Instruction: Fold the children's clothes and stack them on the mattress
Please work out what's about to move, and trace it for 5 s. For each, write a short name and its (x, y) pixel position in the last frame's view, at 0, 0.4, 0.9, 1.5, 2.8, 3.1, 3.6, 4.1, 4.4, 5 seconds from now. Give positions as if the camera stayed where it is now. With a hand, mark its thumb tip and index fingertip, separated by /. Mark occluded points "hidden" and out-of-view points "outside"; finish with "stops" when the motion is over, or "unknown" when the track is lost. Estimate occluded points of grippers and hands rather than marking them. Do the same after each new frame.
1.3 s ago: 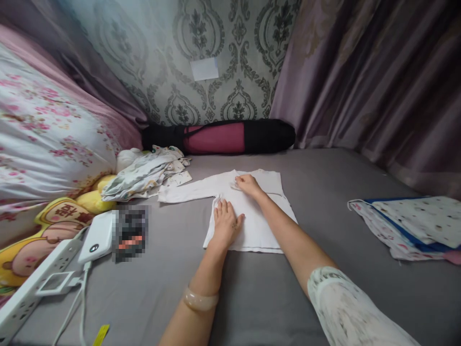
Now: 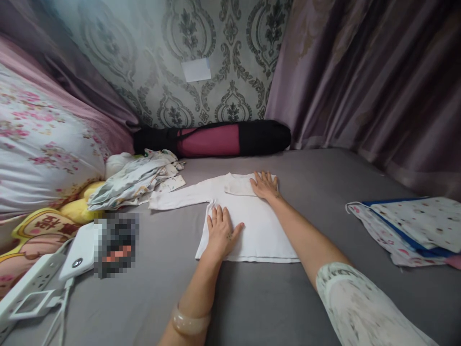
left hand: (240, 224)/(224, 210) (237, 221)/(225, 210) (219, 210)/(218, 207) (205, 209)/(206, 205) (233, 212)/(227, 202) (232, 212)/(224, 199) (220, 200)/(224, 196) (221, 189)/(225, 183) (226, 187)/(221, 181) (228, 187)/(220, 181)
right hand: (251, 179)/(255, 172) (250, 179)/(254, 171) (246, 183)/(249, 174) (187, 192)/(185, 194) (240, 159)/(239, 157) (259, 182)/(258, 179) (263, 184)/(265, 183) (265, 183)/(258, 181) (266, 184)/(261, 181) (268, 185)/(263, 183)

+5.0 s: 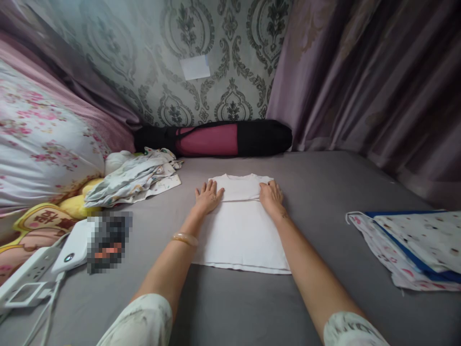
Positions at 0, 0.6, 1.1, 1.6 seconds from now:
left hand: (222, 189)/(216, 182) (241, 190)/(238, 182) (235, 189)/(227, 181) (230, 186)/(222, 181)
right hand: (264, 188)/(260, 186) (244, 193)/(242, 184) (248, 191)/(255, 182) (256, 189)/(261, 180)

